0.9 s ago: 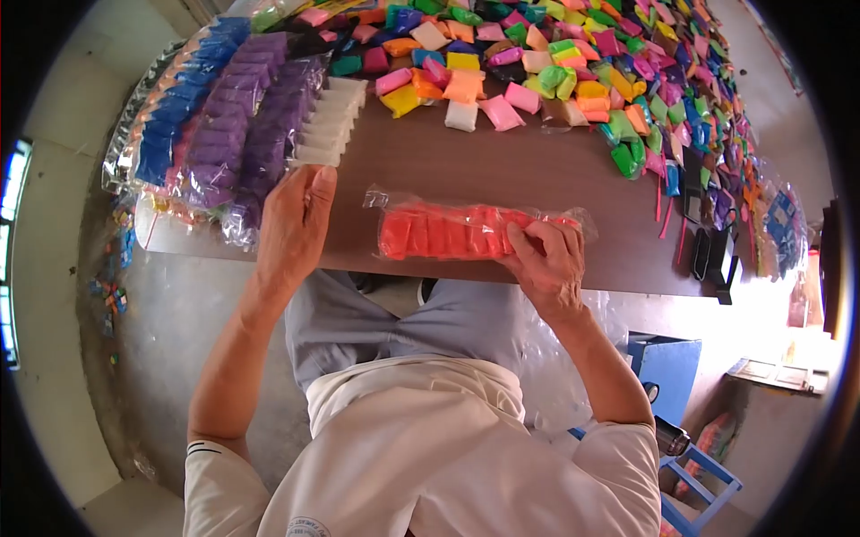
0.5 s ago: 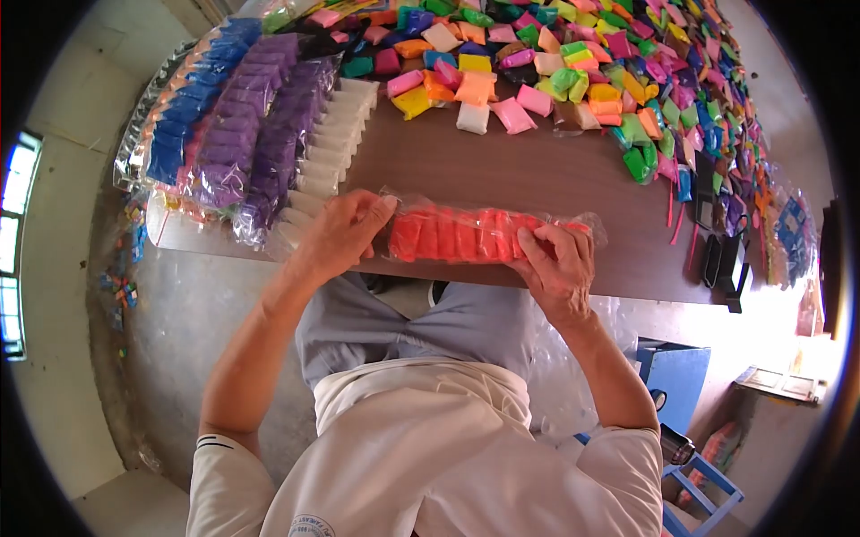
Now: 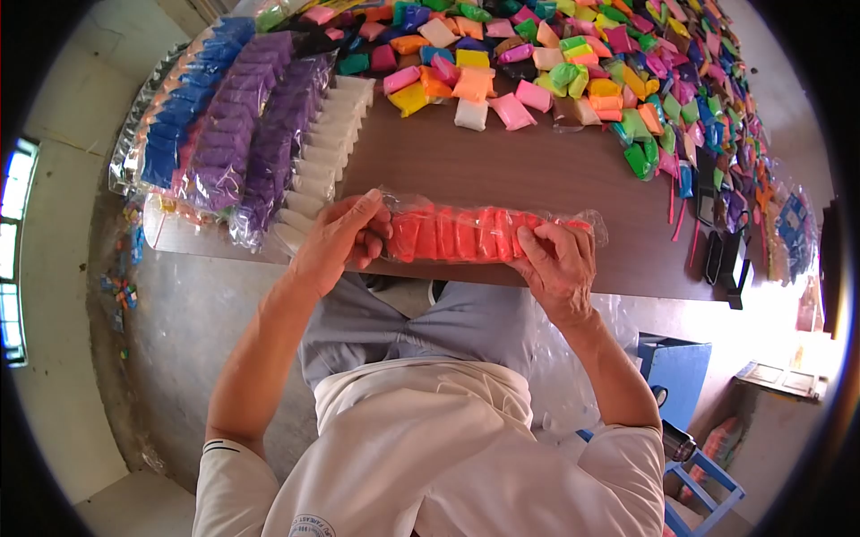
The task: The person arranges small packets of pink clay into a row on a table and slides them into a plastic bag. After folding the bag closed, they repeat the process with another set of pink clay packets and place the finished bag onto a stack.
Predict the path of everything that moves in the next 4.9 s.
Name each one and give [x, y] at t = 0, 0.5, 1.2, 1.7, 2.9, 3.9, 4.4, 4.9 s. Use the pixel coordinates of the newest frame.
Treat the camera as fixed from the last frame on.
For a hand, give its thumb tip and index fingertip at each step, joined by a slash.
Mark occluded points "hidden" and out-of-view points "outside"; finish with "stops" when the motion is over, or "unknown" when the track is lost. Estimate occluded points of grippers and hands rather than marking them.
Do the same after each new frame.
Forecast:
clear plastic bag of pink clay packets: [489, 235] [484, 235] [494, 237] [490, 236] [493, 237] [482, 253] [511, 153] [474, 198]
left hand: [376, 193]/[381, 222] [381, 222]/[369, 244] [389, 219]/[379, 238] [386, 213]/[372, 238] [388, 220]/[377, 239] [393, 221]/[381, 232] [385, 223]/[372, 238] [382, 224]/[371, 239]
right hand: [514, 261]/[521, 232] [515, 262]/[521, 232] [516, 242]/[535, 222] [521, 226]/[544, 192] [555, 205]/[571, 162] [454, 263]/[475, 217] [485, 171]/[492, 122] [462, 223]/[469, 148]

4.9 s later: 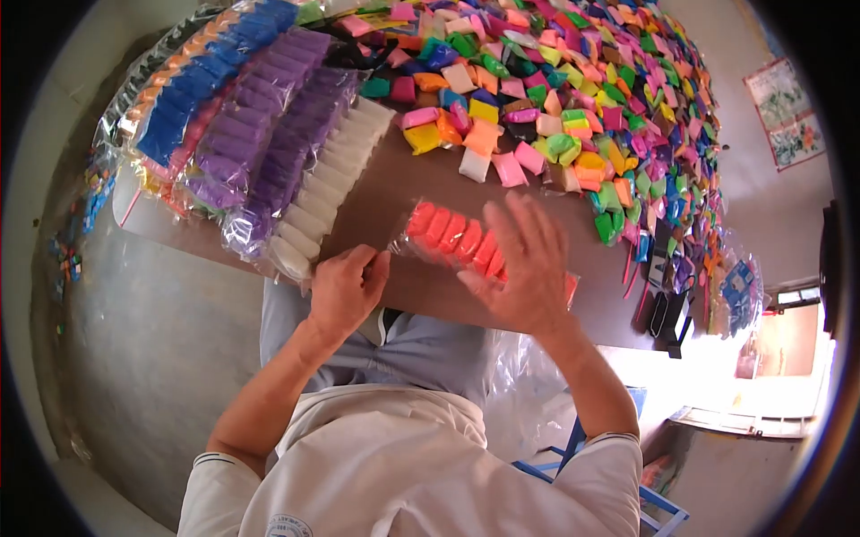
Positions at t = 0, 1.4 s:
clear plastic bag of pink clay packets: [486, 251] [471, 238]
left hand: [385, 256]/[372, 268] [389, 274]/[373, 289]
right hand: [469, 270]/[494, 207] [461, 253]/[470, 190]

